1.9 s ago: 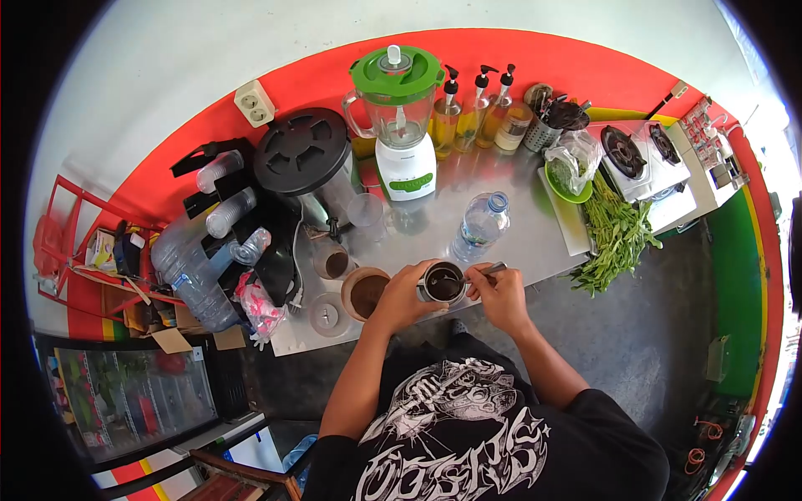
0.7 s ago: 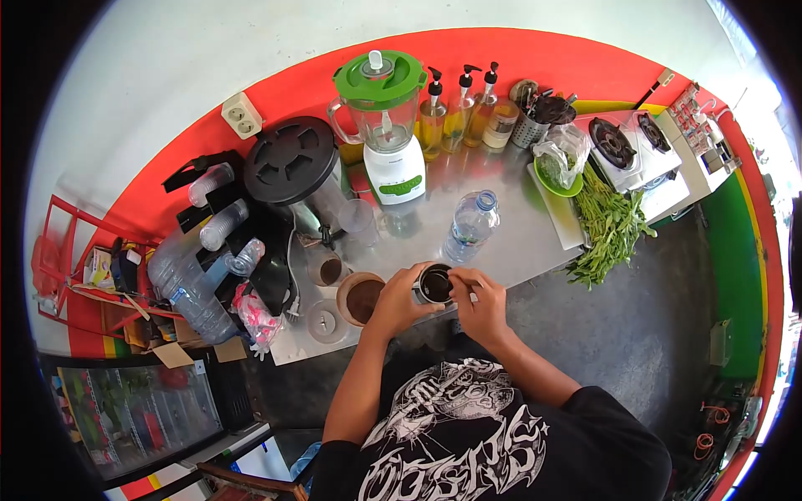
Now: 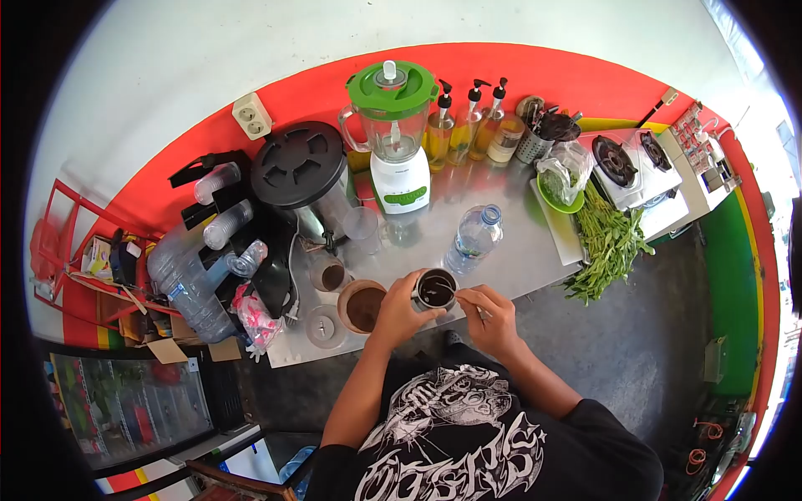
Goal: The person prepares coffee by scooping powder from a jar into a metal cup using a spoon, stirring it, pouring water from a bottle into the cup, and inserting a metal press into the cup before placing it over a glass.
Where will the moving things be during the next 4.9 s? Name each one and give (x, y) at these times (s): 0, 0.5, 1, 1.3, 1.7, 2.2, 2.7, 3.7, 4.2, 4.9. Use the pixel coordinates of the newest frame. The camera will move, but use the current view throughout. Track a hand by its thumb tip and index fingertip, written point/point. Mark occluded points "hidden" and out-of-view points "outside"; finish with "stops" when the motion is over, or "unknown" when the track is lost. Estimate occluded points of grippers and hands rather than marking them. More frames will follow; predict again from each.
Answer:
metal spoon: (460, 298) (468, 292) (468, 294) (473, 298) (466, 301) (462, 307) (484, 291) (484, 281) (475, 277) (430, 269)
left hand: (444, 316)/(433, 274) (447, 319)/(435, 278) (448, 316)/(433, 274) (449, 317)/(433, 276) (450, 318)/(432, 277) (451, 317)/(432, 277) (453, 315)/(432, 275) (449, 311)/(426, 269) (451, 315)/(418, 275) (434, 284)/(433, 275)
right hand: (461, 300)/(458, 293) (470, 295)/(468, 289) (472, 299)/(469, 291) (473, 300)/(470, 291) (464, 303)/(459, 296) (461, 311)/(458, 303) (486, 290)/(485, 283) (485, 280)/(484, 273) (480, 275)/(476, 272) (482, 259)/(493, 234)

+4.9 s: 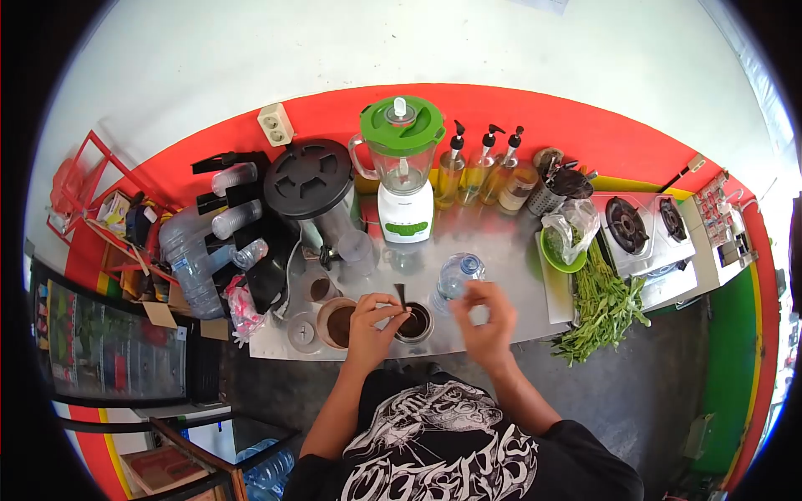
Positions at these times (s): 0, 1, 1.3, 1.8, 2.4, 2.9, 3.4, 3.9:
metal spoon: (403, 303) (383, 314) stops
clear plastic water bottle: (460, 278) (474, 288) (473, 304) (485, 332) stops
left hand: (405, 318)/(405, 309) (387, 302)/(394, 302) (382, 300)/(391, 304) (390, 310)/(395, 309) stops
right hand: (451, 305)/(465, 284) (462, 314)/(475, 263) (479, 332)/(473, 279) (487, 355)/(472, 309) (486, 353)/(473, 308) stops

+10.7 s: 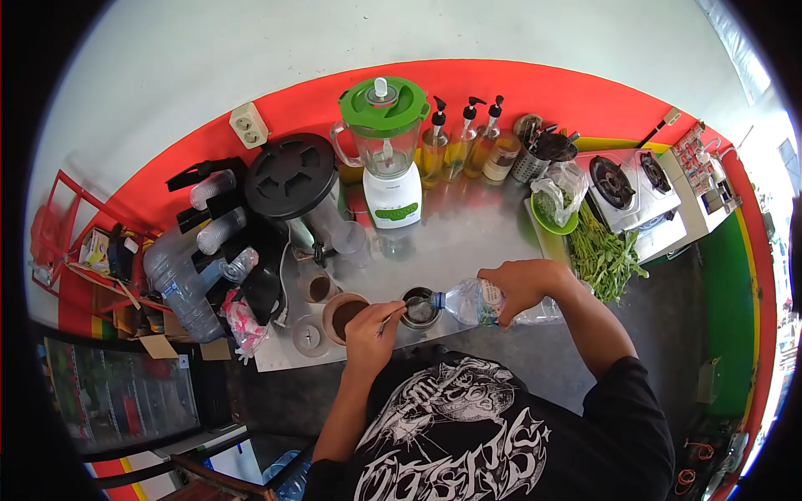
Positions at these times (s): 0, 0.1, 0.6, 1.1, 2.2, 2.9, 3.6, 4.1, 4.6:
metal spoon: (396, 313) (399, 314) (399, 313) (398, 311) (402, 317) (396, 317) (409, 306) (414, 315) (444, 319)
clear plastic water bottle: (495, 302) (494, 302) (493, 301) (493, 299) (493, 294) (486, 275) (456, 256) stops
left hand: (401, 310)/(401, 304) (404, 311)/(403, 306) (407, 312)/(406, 305) (406, 309)/(405, 303) (409, 313)/(409, 304) (403, 314)/(403, 304) (414, 305)/(411, 296) (425, 313)/(422, 305) (430, 324)/(417, 283)
right hand: (505, 329)/(487, 286) (506, 328)/(486, 285) (504, 327)/(484, 284) (504, 326)/(484, 283) (505, 318)/(484, 275) (486, 306)/(469, 249) (437, 280)/(461, 233) (479, 294)/(492, 264) (442, 322)/(436, 308)

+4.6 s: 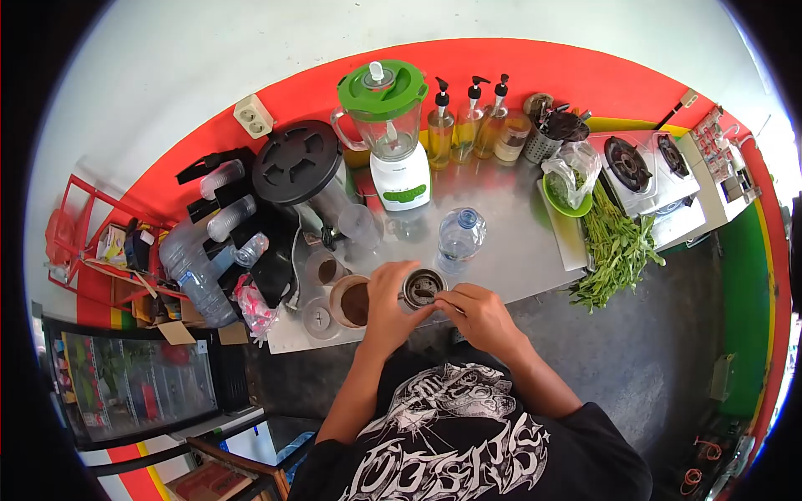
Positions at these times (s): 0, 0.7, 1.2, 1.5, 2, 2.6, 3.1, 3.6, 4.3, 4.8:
metal spoon: (444, 302) (438, 310) (434, 307) (429, 304) (440, 311) (429, 290) (410, 289) (397, 285) (400, 283) (397, 290)
clear plastic water bottle: (460, 239) (460, 239) (460, 239) (460, 239) (460, 239) (460, 239) (460, 239) (461, 233) (495, 294) (492, 299)
left hand: (432, 307)/(417, 266) (436, 311)/(417, 269) (437, 302)/(415, 265) (436, 303)/(413, 266) (437, 312)/(416, 274) (436, 312)/(412, 266) (420, 288)/(426, 282) (399, 284)/(410, 279) (411, 284)/(418, 274) (405, 288)/(411, 279)
right hand: (442, 306)/(436, 291) (445, 325)/(439, 311) (444, 323)/(436, 306) (441, 327)/(429, 309) (448, 324)/(441, 308) (425, 295)/(423, 287) (469, 289)/(479, 268) (439, 254)/(466, 216) (502, 321)/(491, 264) (503, 327)/(489, 271)

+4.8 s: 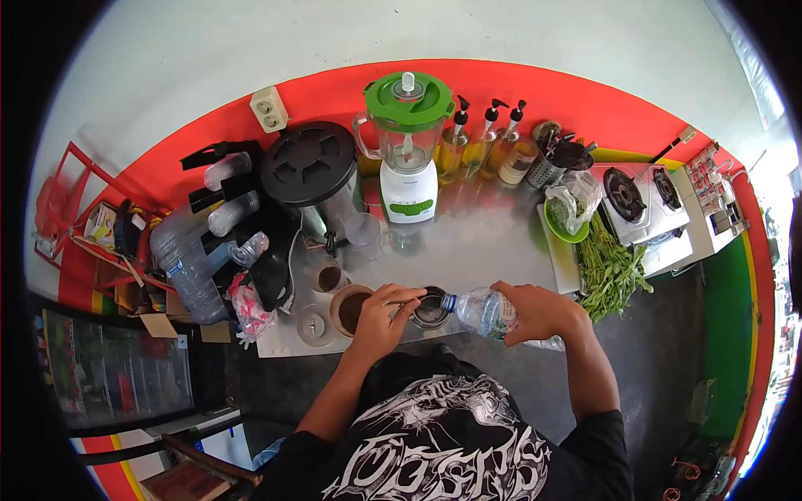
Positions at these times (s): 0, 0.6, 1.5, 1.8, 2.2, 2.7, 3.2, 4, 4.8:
metal spoon: (409, 303) (408, 312) (407, 308) (413, 304) (417, 299) (418, 288) (453, 307) (465, 327) (472, 318)
clear plastic water bottle: (499, 317) (513, 314) (487, 294) (482, 264) (475, 259) stops
left hand: (416, 302)/(422, 293) (415, 314)/(420, 306) (415, 307)/(417, 302) (424, 305)/(427, 299) (431, 303)/(430, 298) (432, 303)/(433, 300) (440, 318)/(440, 286) (440, 327)/(426, 281) (438, 331)/(420, 288)
right hand: (508, 344)/(496, 290) (511, 341)/(501, 292) (483, 320)/(484, 265) (461, 286)/(490, 242) (452, 275)/(487, 244) (482, 309)/(502, 286) (445, 308)/(443, 290) (459, 323)/(457, 314) (464, 316)/(465, 310)

